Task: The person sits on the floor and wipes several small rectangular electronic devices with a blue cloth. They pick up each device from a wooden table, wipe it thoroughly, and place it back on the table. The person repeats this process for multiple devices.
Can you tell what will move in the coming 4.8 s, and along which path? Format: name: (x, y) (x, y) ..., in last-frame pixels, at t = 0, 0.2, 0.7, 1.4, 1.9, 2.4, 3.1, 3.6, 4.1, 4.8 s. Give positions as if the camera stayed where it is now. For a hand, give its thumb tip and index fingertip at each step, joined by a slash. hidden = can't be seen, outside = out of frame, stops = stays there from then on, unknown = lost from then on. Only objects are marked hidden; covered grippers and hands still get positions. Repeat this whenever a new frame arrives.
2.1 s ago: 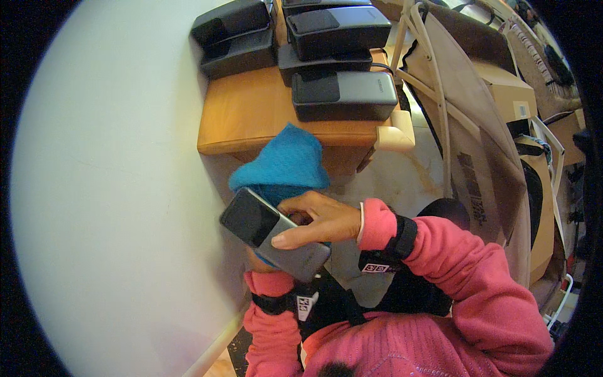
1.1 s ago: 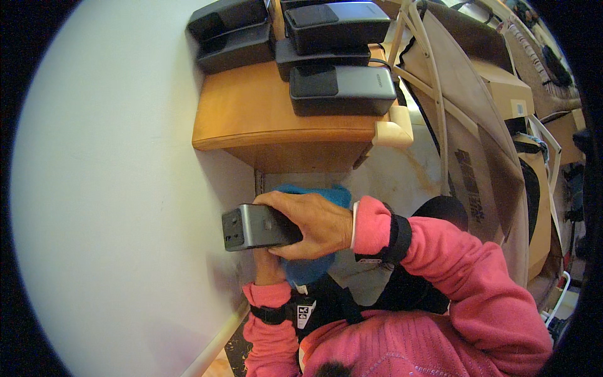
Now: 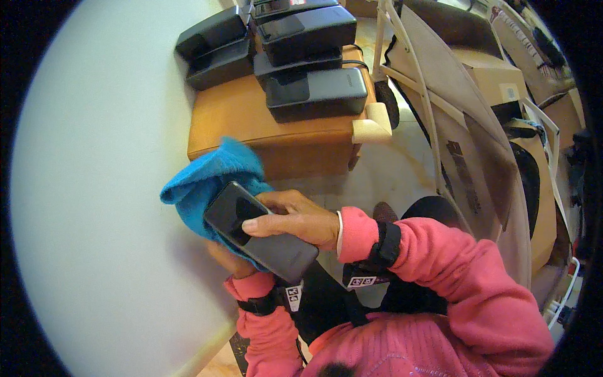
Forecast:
blue cloth: (212, 179) (245, 174) (240, 190) (256, 189) (226, 189) (232, 182) (191, 194) (224, 240) (252, 216) (221, 176)
gray and black power bank: (261, 233) (261, 239) (266, 256) (292, 248) (271, 227) (277, 216) (249, 217) (256, 240) (280, 240) (235, 223)
left hand: (200, 229)/(221, 198) (233, 236)/(244, 219) (227, 230)/(224, 205) (239, 221)/(235, 205) (204, 201)/(218, 190) (231, 219)/(230, 201) (202, 257)/(215, 245) (214, 287)/(224, 277) (241, 234)/(247, 229) (198, 192)/(227, 183)
right hand: (244, 224)/(241, 227) (243, 234)/(234, 229) (246, 237)/(241, 249) (265, 226)/(261, 241) (266, 197)/(259, 230) (278, 187)/(280, 208) (268, 199)/(250, 213) (274, 240)/(260, 239) (290, 242)/(286, 233) (248, 198)/(245, 220)

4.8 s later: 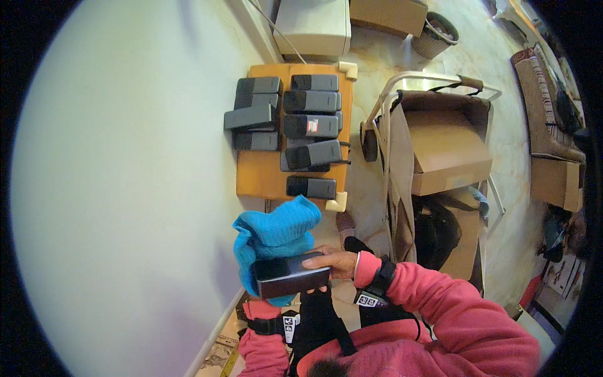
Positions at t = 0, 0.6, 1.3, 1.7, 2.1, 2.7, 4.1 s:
blue cloth: (273, 234) (254, 213) (250, 183) (292, 206) (268, 236) (264, 241) (284, 164)
gray and black power bank: (290, 274) (274, 258) (254, 221) (254, 226) (258, 194) (262, 183) (249, 171)
gray and black power bank: (314, 82) (314, 82) (314, 82) (314, 82) (314, 82) (314, 82) (324, 96)
left hand: (255, 248)/(278, 240) (219, 224)/(244, 207) (234, 213)/(251, 206) (256, 232)/(270, 223) (255, 231)/(268, 223) (267, 247)/(265, 246) (288, 165)/(278, 157)
right hand: (304, 263)/(292, 267) (289, 295)/(288, 248) (261, 251)/(285, 226) (269, 246)/(275, 220) (272, 216)/(279, 191) (273, 188)/(276, 176) (337, 105)/(330, 90)

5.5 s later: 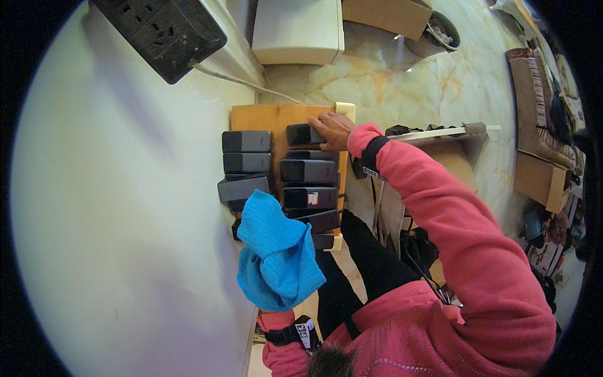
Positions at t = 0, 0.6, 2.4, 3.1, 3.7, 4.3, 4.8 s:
blue cloth: (276, 256) (251, 260) (299, 328) (277, 279) (266, 276) (300, 271) (324, 310)
gray and black power bank: (307, 134) (326, 166) hidden (283, 357) (274, 369) (267, 351) (297, 326)
left hand: (271, 259)/(261, 249) (272, 256)/(257, 239) (302, 336)/(286, 325) (242, 310)/(248, 291) (227, 317)/(238, 295) (248, 329)/(251, 296) (271, 299)/(284, 286)
right hand: (322, 144)/(315, 122) (336, 183)/(334, 168) (293, 339)/(262, 314) (287, 362)/(284, 338) (289, 373)/(276, 339) (276, 362)/(285, 329) (277, 337)/(273, 293)

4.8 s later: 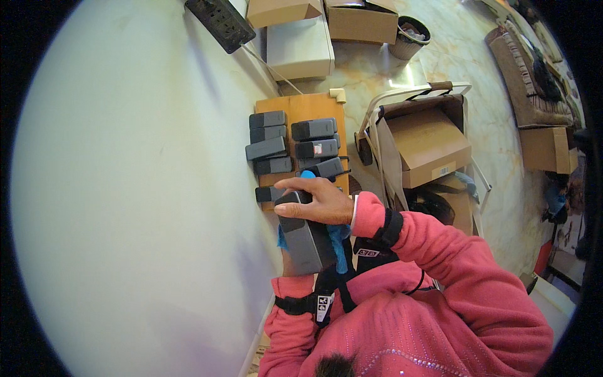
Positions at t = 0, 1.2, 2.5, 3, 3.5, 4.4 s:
blue cloth: (334, 243) (296, 205) (301, 234) (290, 225) (304, 260) (286, 250)
gray and black power bank: (304, 234) (320, 232) (307, 218) (299, 209) (297, 224) (290, 224)
left hand: (284, 229)/(296, 219) (293, 208)/(312, 203) (298, 225)/(315, 220) (281, 217)/(292, 208) (277, 228)/(296, 212) (259, 229)/(281, 208)
right hand: (281, 212)/(282, 188) (305, 180)/(298, 193) (291, 178)/(285, 184) (281, 187)/(287, 178) (281, 193)/(270, 190) (270, 226)/(280, 206)

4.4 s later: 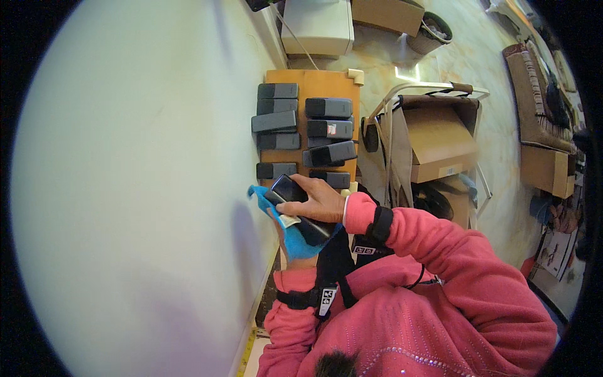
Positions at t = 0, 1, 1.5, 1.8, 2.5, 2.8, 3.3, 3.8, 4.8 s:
blue cloth: (290, 236) (291, 194) (272, 209) (272, 185) (334, 138) (282, 183) (276, 201) (295, 223) (303, 187)
gray and black power bank: (300, 209) (277, 257) (302, 226) (317, 186) (286, 241) (311, 217) (324, 209) (319, 198) (336, 195)
left hand: (264, 211)/(288, 190) (269, 247)/(281, 223) (278, 233)/(282, 209) (276, 206)/(275, 190) (310, 209)/(293, 189) (320, 199)/(295, 176) (302, 213)/(289, 199) (282, 222)/(290, 206) (311, 217)/(316, 195)
right hand: (279, 211)/(288, 187) (297, 266)/(244, 246) (329, 230)/(271, 210) (344, 203)/(288, 168) (328, 250)/(252, 215) (337, 223)/(282, 191) (344, 221)/(297, 193) (334, 210)/(299, 154) (342, 220)/(306, 156)

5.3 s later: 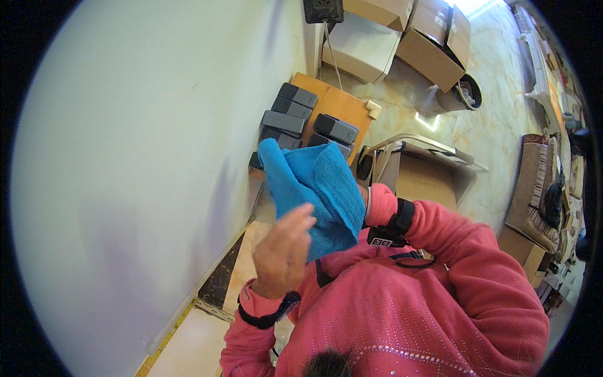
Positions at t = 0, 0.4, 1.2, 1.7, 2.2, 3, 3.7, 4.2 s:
blue cloth: (316, 196) (313, 209) (269, 221) (265, 225) (283, 216) (272, 209) (279, 207) (277, 232)
gray and black power bank: hidden hidden hidden (292, 224) hidden hidden (305, 246) (279, 181)
left hand: (323, 244)/(317, 218) (292, 214)/(291, 194) (267, 214)/(262, 196) (239, 212)/(256, 200) (259, 201)/(274, 200) (268, 217)/(263, 206) (266, 218)/(276, 207) (258, 210)/(271, 193)
right hand: (315, 220)/(298, 175) (312, 227)/(295, 198) (279, 230)/(257, 188) (289, 242)/(270, 198) (302, 246)/(286, 223) (298, 229)/(279, 193) (310, 264)/(275, 232) (290, 212)/(278, 153)

